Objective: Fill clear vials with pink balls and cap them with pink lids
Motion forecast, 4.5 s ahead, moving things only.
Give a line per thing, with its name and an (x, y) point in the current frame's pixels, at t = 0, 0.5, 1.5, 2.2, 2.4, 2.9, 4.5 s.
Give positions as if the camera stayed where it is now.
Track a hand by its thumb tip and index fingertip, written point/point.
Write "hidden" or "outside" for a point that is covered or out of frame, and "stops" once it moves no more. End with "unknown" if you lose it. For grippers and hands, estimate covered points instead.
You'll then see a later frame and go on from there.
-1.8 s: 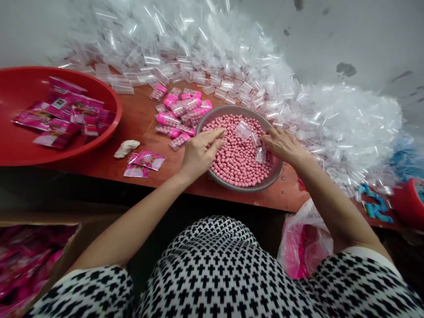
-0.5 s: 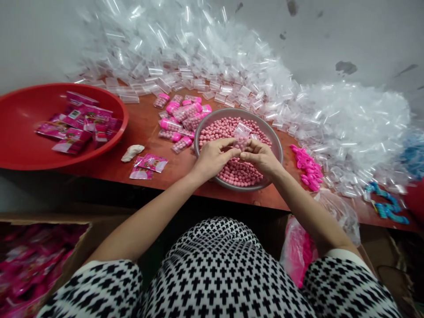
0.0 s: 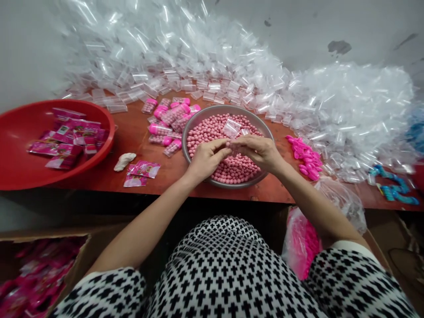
pink flip lid: hidden hidden (297, 157) (294, 163) (294, 156) (233, 163) hidden
right hand: (237, 148)/(229, 144) (301, 165)/(296, 164) unknown

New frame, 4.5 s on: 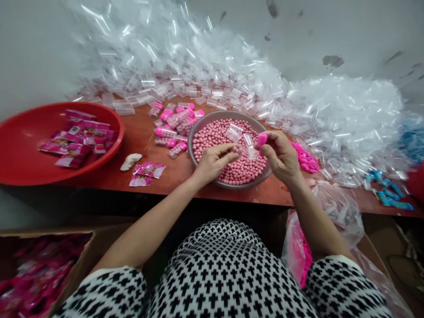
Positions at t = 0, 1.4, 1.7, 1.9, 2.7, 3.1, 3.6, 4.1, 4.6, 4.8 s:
clear plastic vial: (238, 150) (236, 153) (233, 153) (234, 153) (232, 151) (193, 117) hidden hidden hidden hidden
pink flip lid: hidden (219, 126) (208, 126) (215, 133) (223, 136) (201, 109) hidden hidden hidden hidden
clear plastic vial: (248, 140) (248, 140) (248, 140) (248, 140) (248, 140) (248, 140) (250, 143) (248, 148) (245, 153) (253, 151)
left hand: (241, 154)/(242, 148) (239, 156)/(243, 151) (235, 155)/(241, 152) (235, 153)/(241, 150) (231, 150)/(236, 147) (200, 121)/(200, 115) (247, 141)/(252, 145) (232, 145)/(229, 150) (254, 154)/(249, 153) (262, 153)/(255, 147)

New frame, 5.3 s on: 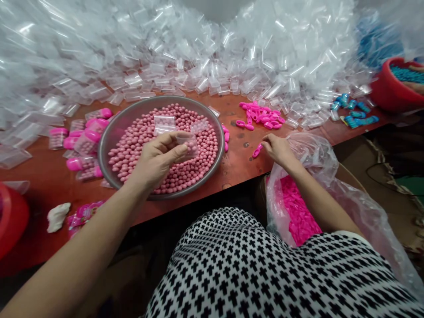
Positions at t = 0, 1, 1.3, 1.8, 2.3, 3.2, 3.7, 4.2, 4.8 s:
clear plastic vial: (187, 148) (171, 152) (166, 153) (161, 156) (161, 155) (160, 154) (152, 155) (140, 166) (129, 166)
pink flip lid: (257, 151) (254, 145) (243, 145) (192, 147) hidden hidden (147, 149) (134, 165) (134, 160)
left hand: (190, 145)/(187, 136) (197, 149)/(199, 154) (181, 143)/(180, 140) (178, 157)/(185, 144) (170, 158)/(178, 150) (166, 152)/(176, 146) (168, 155)/(175, 145) (160, 160)/(170, 151) (152, 159)/(163, 144)
right hand: (261, 143)/(258, 141) (260, 139)/(257, 135) (245, 134)/(243, 129) (205, 147)/(196, 130) (191, 150)/(178, 149) (198, 150)/(194, 148) (163, 144)/(170, 137) (168, 159)/(152, 155) (176, 161)/(170, 138)

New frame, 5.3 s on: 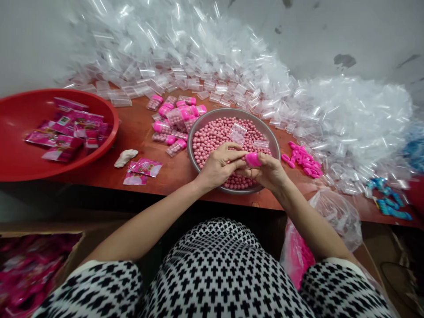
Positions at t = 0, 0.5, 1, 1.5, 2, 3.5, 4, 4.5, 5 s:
clear plastic vial: (245, 161) (221, 138) (196, 121) (177, 118) (163, 116) (236, 167) (232, 169) (234, 168) hidden
pink flip lid: (253, 159) (238, 133) (191, 115) (184, 113) (168, 109) (244, 163) (238, 165) (239, 164) hidden
left hand: (245, 161)/(251, 156) (222, 138)/(226, 130) (226, 122)/(233, 121) (186, 127)/(183, 113) (178, 115)/(178, 115) (247, 174)/(244, 162) (245, 174)/(240, 164) (252, 177)/(247, 163) (204, 118)/(203, 105)
right hand: (257, 156)/(247, 160) (265, 134)/(241, 146) (283, 152)/(278, 150) (262, 151)/(261, 152) (245, 146)/(244, 145) (252, 162)/(223, 159) (237, 162)/(221, 158) (238, 161)/(219, 156) (257, 156)/(251, 155)

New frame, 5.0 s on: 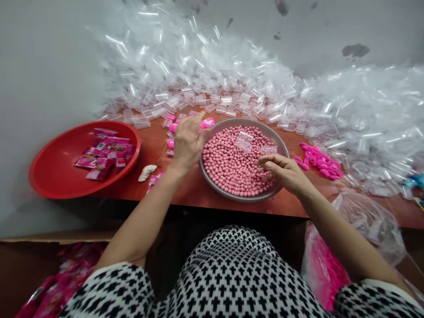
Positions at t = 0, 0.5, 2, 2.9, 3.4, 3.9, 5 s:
clear plastic vial: (244, 145) (245, 143) hidden (262, 162) (260, 162) (256, 163) (258, 173)
pink flip lid: (300, 163) (300, 163) (288, 161) (279, 168) (282, 159) (263, 158) (268, 166)
left hand: (211, 131)/(209, 119) (244, 149)/(242, 154) (255, 165)/(253, 170) (269, 169)/(268, 163) (264, 166)/(265, 159) (259, 168)/(262, 162) (258, 172)/(262, 164)
right hand: (264, 163)/(259, 162) (318, 158)/(311, 160) (288, 164)/(288, 158) (278, 164)/(276, 156) (279, 164)/(274, 149) (264, 163)/(257, 153) (268, 167)/(260, 160)

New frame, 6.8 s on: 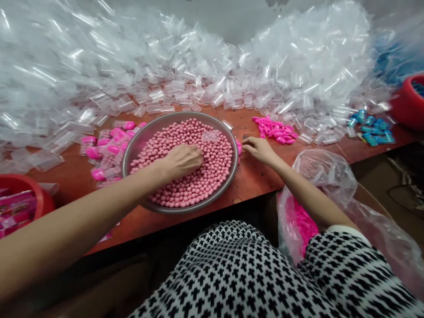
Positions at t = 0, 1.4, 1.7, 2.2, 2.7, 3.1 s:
clear plastic vial: hidden (196, 163) (193, 168) (188, 163) (192, 167) (187, 173)
pink flip lid: (239, 148) (217, 147) (189, 173) (187, 158) (187, 166) (184, 173)
left hand: (196, 159)/(196, 163) (195, 176)/(200, 158) (193, 180)/(201, 169) (181, 172)/(189, 163) (187, 174)/(192, 168) (183, 179)/(189, 170)
right hand: (243, 147)/(241, 148) (212, 156)/(209, 152) (187, 182)/(182, 176) (184, 164)/(182, 146) (187, 174)/(191, 160) (188, 180)/(182, 173)

